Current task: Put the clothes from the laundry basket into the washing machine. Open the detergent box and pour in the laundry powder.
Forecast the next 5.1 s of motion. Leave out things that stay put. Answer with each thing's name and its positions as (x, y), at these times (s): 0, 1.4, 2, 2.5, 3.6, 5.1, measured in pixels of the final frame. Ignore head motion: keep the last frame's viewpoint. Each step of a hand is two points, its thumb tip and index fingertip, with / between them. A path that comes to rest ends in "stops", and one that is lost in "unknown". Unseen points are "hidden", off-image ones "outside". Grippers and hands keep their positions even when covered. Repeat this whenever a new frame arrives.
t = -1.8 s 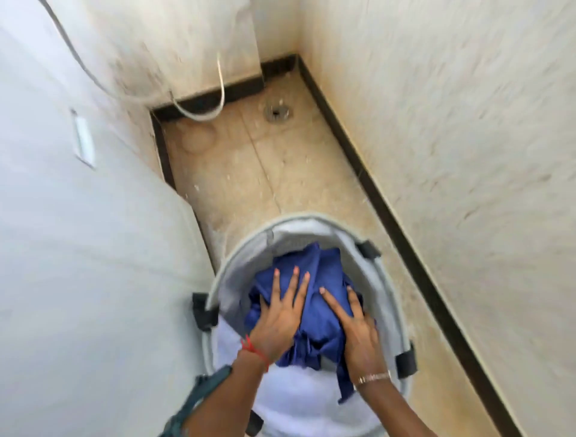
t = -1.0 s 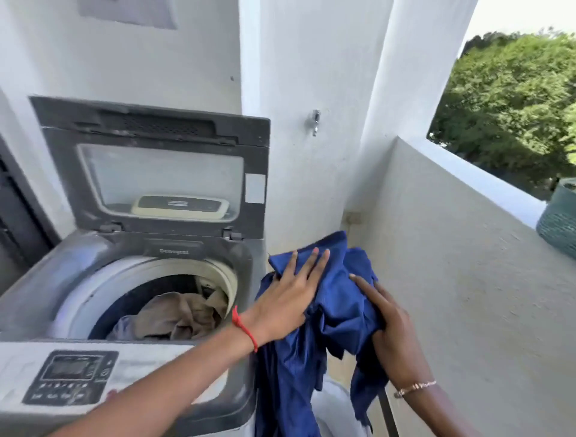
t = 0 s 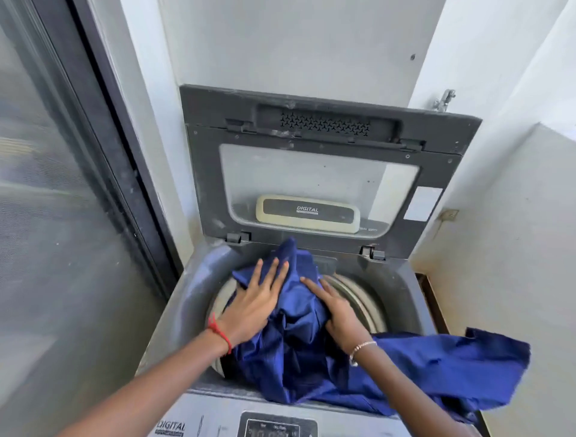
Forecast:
blue cloth with metal rings: (301, 342) (291, 356) stops
grey detergent drawer: (322, 265) (322, 265) (302, 264) (302, 263) (301, 265) hidden
left hand: (255, 305)/(280, 261) (286, 267)/(286, 274) (281, 248)/(275, 265) (279, 253)/(278, 263) (278, 251)/(284, 261) unknown
right hand: (334, 318)/(307, 272) (326, 279)/(322, 283) (320, 255)/(325, 272) (320, 260)/(325, 264) (322, 260)/(328, 265) unknown

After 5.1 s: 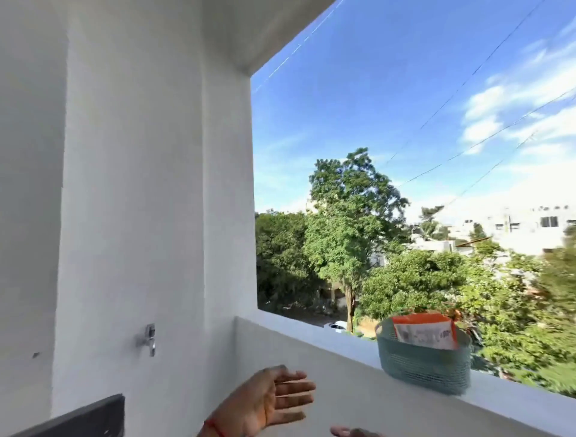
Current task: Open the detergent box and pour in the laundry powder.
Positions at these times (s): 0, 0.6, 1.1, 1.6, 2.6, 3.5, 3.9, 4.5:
orange laundry powder packet: (424, 332) (432, 323) (429, 319) (370, 310) outside outside outside outside

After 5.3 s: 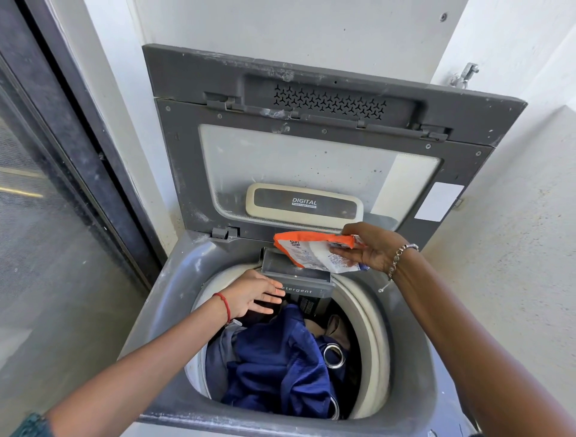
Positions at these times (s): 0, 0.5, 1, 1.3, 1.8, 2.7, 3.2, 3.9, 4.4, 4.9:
grey detergent drawer: (295, 279) (296, 279) (296, 280) (296, 279) (297, 277) (287, 271) stops
orange laundry powder packet: (318, 251) (319, 250) (317, 251) (316, 253) (316, 255) outside outside outside outside hidden
left hand: (275, 292)/(282, 289) (276, 296)/(284, 293) (277, 297)/(285, 294) (278, 298)/(286, 296) (285, 300)/(289, 295) (516, 286)/(508, 269) outside outside outside (546, 265)/(513, 230)
right hand: (339, 234)/(340, 234) (341, 235)/(345, 236) (339, 236)/(346, 234) (335, 237)/(343, 236) (334, 237)/(341, 238) outside outside outside outside (558, 307)/outside

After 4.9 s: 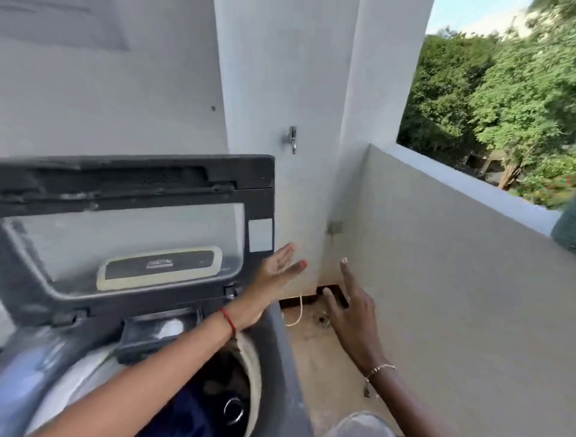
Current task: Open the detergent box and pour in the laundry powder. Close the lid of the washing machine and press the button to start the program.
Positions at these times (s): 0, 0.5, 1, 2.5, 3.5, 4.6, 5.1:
washing machine lid with window: (133, 236) (133, 236) (133, 236) (142, 233) (105, 281) (109, 414) (106, 416)
left hand: (305, 265)/(294, 244) (121, 362)/(111, 341) (114, 339)/(121, 339) (144, 195)/(119, 155) (65, 266)/(82, 231) outside outside
right hand: (324, 293)/(341, 260) (182, 354)/(183, 332) (202, 328)/(194, 328) (146, 180)/(159, 154) (157, 255)/(143, 231) outside/(155, 408) outside/(153, 415)

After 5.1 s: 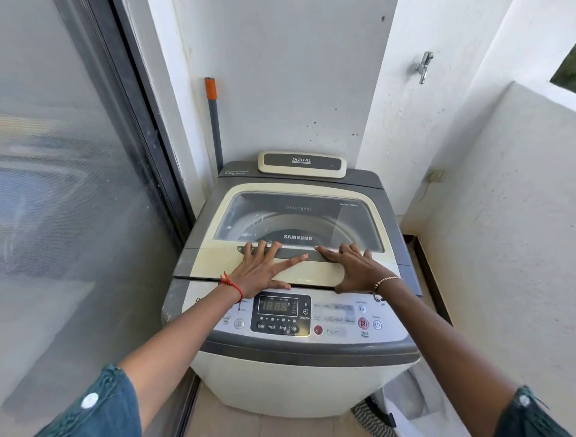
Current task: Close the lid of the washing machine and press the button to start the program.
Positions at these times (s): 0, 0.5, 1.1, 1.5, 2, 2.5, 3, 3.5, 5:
left hand: (294, 283)/(306, 251) (295, 279)/(302, 250) (283, 286)/(286, 242) (286, 285)/(290, 243) (283, 280)/(288, 243) stops
right hand: (333, 287)/(318, 242) (322, 284)/(317, 243) (364, 313)/(393, 264) (374, 322)/(400, 274) (375, 322)/(396, 274) (375, 322)/(396, 275) (375, 323)/(394, 278) (376, 321)/(390, 279) (364, 325)/(383, 280)

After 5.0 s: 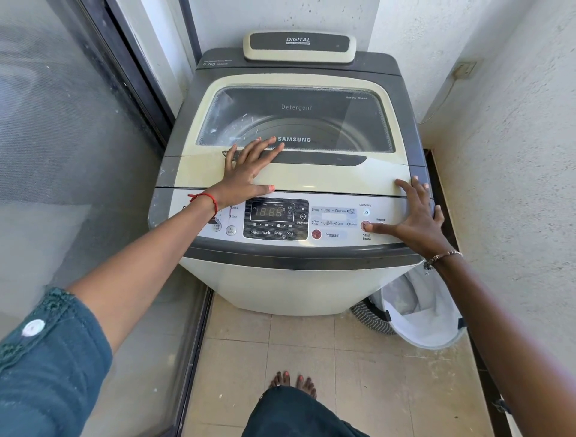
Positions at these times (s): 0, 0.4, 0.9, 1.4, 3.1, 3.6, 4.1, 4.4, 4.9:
left hand: (274, 187)/(281, 144) (274, 187)/(281, 143) (279, 174)/(281, 143) (276, 165)/(281, 144) unknown
right hand: (366, 227)/(392, 181) (355, 219)/(391, 180) (264, 225)/(307, 173) (262, 224)/(296, 170) unknown

